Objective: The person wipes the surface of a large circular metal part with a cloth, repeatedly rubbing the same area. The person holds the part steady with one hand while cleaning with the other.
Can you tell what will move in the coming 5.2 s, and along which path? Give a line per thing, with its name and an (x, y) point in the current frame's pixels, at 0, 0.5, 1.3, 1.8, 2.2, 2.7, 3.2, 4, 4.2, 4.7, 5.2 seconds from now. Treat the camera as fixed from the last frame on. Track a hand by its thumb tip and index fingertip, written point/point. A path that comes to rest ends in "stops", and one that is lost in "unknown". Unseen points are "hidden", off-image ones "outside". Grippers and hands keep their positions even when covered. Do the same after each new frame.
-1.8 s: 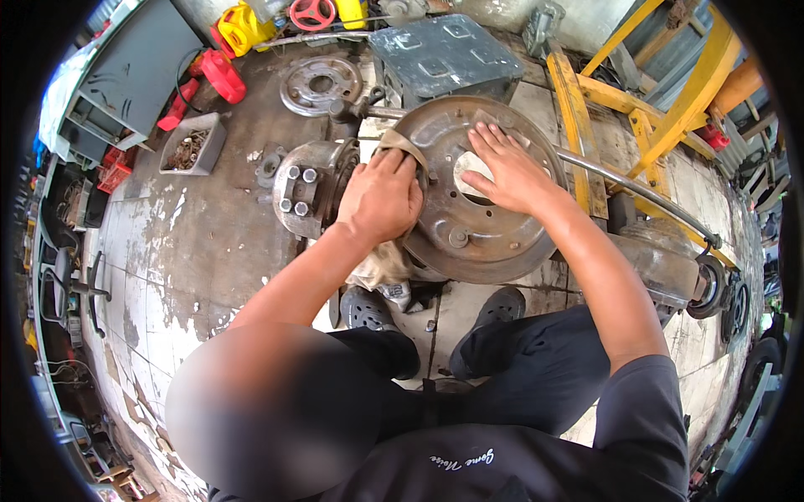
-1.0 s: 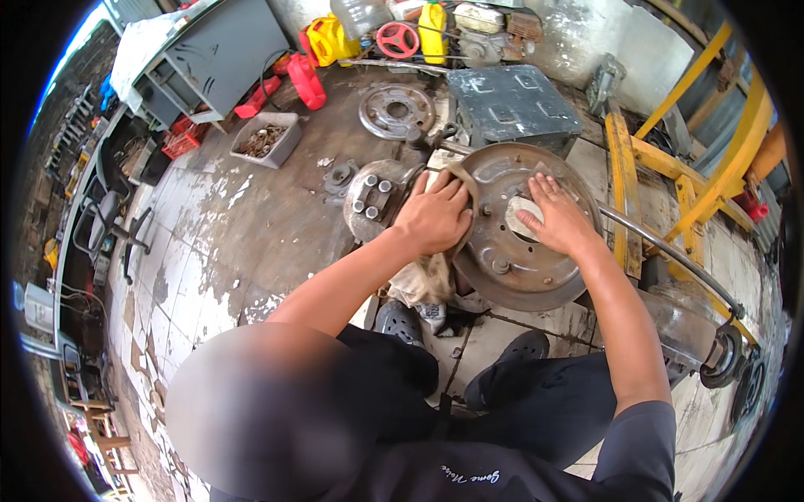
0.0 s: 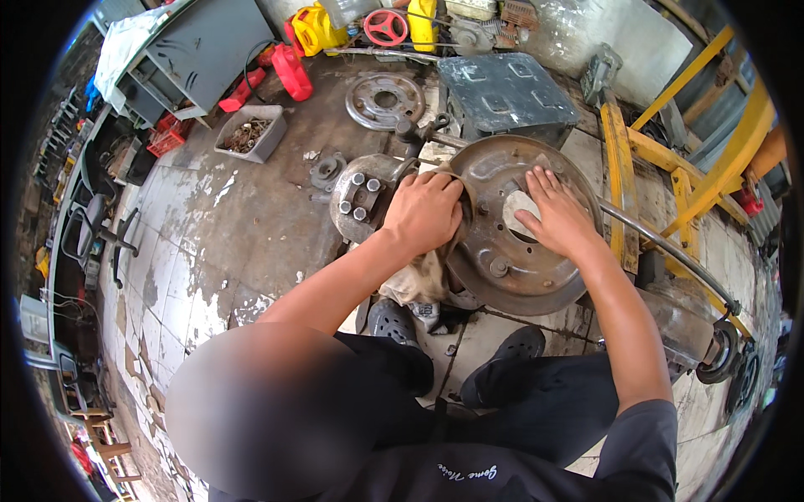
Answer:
left hand: (454, 205)/(455, 189) (438, 199)/(434, 182) (433, 199)/(430, 172) (431, 200)/(428, 169) stops

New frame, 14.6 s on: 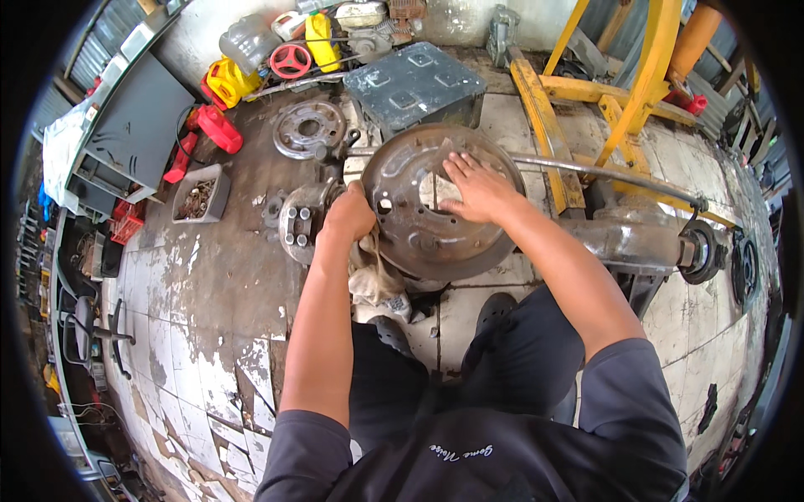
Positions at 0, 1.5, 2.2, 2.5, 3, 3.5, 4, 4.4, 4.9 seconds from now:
small brown sandpaper piece: (461, 158) (434, 160) (432, 163) (441, 149) (443, 144) (436, 147) (437, 146) (424, 165) (436, 151)
dirty beige rag: (373, 276) (369, 260) stops
right hand: (444, 200)/(449, 159) (419, 196)/(432, 160) (414, 198)/(425, 162) (417, 194)/(430, 159) (415, 190)/(428, 153) (408, 196)/(419, 160) (411, 191)/(426, 153) (406, 200)/(418, 162) (419, 188)/(435, 153)

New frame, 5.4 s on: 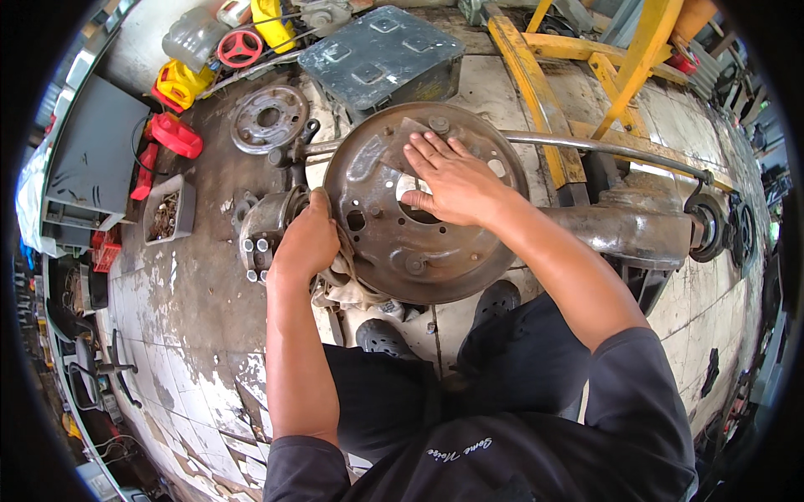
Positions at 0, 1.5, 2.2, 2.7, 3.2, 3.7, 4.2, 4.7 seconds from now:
small brown sandpaper piece: (417, 137) (405, 147) (407, 140) (409, 140) (403, 142) (403, 144) (402, 143) (381, 165)
right hand: (408, 195)/(416, 147) (387, 208)/(399, 159) (378, 211)/(382, 161) (376, 215)/(384, 162) (378, 212)/(387, 161) (381, 206)/(393, 155) (380, 207)/(388, 162) (377, 225)/(379, 170)

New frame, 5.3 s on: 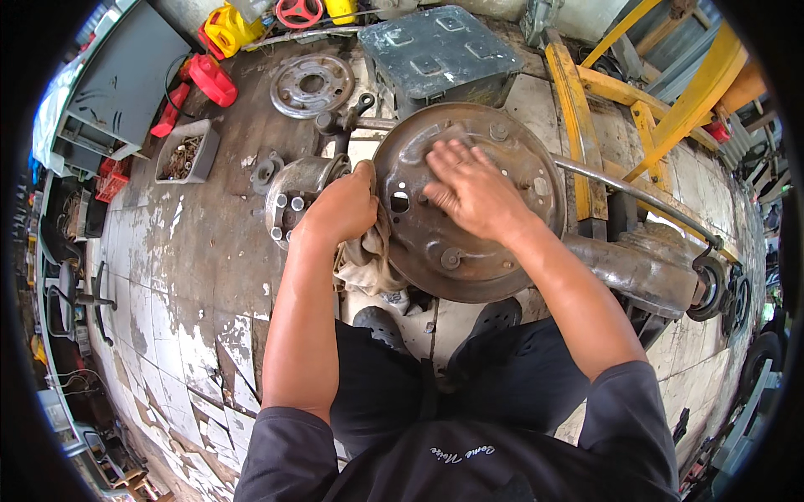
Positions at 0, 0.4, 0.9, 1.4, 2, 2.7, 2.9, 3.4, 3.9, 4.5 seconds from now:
small brown sandpaper piece: (450, 142) (451, 144) (461, 138) (450, 144) (436, 161) (465, 139) (450, 147) (435, 161) (438, 164) (471, 133)
right hand: (422, 198)/(431, 156) (426, 191)/(440, 149) (424, 192)/(440, 149) (418, 201)/(435, 153) (420, 203)/(427, 159) (437, 175)/(441, 146) (431, 182)/(429, 156) (434, 186)/(426, 162) (430, 198)/(427, 166) (441, 182)/(446, 150)

